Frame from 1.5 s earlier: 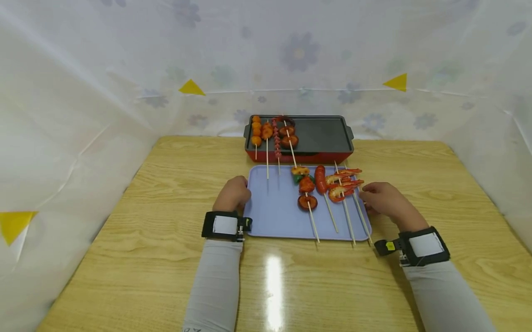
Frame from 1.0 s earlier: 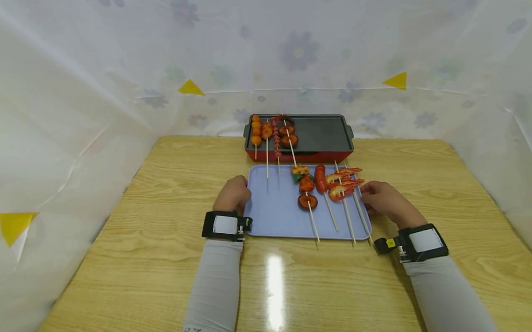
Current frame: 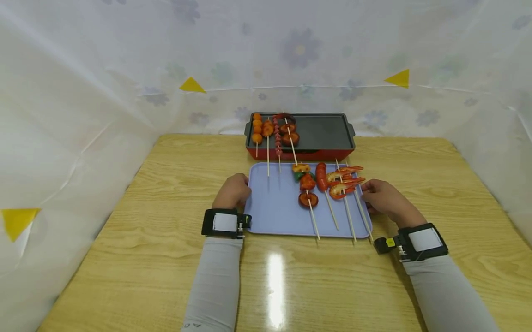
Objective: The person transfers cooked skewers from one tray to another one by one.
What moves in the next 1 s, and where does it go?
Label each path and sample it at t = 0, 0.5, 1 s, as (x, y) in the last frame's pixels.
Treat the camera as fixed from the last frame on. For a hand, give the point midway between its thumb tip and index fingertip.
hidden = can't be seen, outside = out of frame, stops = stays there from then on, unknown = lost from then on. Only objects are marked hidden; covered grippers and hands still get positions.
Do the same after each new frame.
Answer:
left hand: (248, 192) (264, 156) (300, 148)

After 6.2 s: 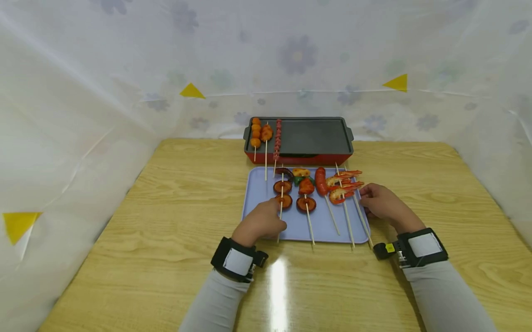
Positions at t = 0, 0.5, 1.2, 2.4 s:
left hand: (282, 223) (289, 216) (288, 176) (283, 155)

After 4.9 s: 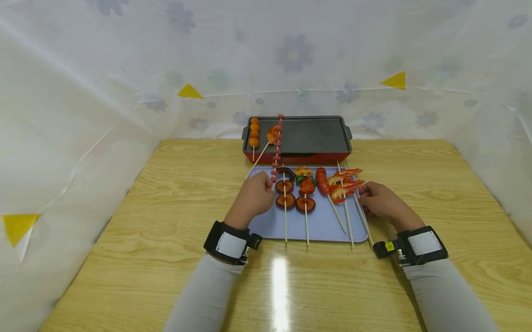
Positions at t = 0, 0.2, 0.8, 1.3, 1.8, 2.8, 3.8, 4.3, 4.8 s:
thin red meat skewer: (278, 149) (277, 160) (272, 184) (267, 189) (271, 194) stops
left hand: (271, 191) (267, 202) (264, 224) (259, 228) (264, 231) (278, 201) (282, 178) (257, 158) (255, 163)

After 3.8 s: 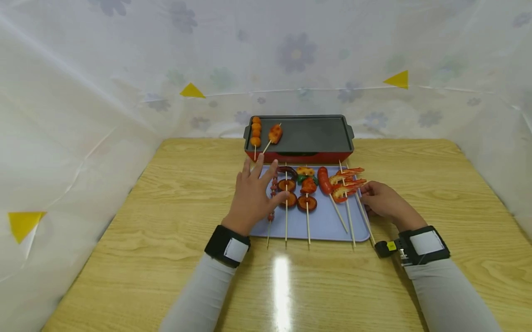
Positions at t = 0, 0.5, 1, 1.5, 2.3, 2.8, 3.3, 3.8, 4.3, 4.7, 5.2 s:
chicken wing skewer: (275, 134) (275, 134) (276, 134) (273, 134) (275, 134) (268, 125) (267, 141) (266, 156) (264, 166) (262, 173) (266, 178)
left hand: (284, 177) (259, 157) (257, 162) (258, 169) (262, 175) (264, 171) (262, 188) (259, 203) (257, 212) (256, 217) (258, 219)

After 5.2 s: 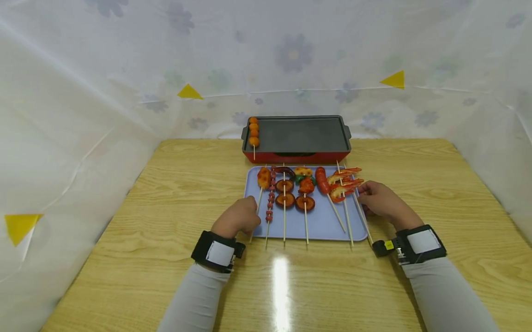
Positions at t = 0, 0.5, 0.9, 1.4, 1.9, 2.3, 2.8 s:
left hand: (256, 219) (258, 219) (257, 217) (270, 172) (266, 162) (256, 152) (254, 147)

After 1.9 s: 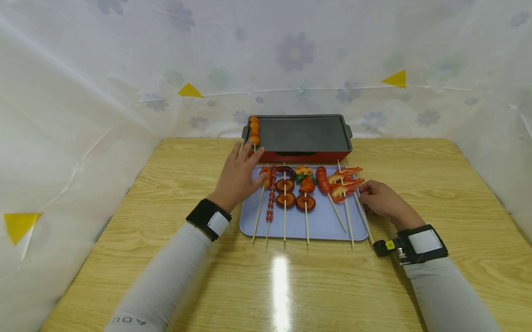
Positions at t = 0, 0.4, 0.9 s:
left hand: (266, 161) (257, 151) (254, 146)

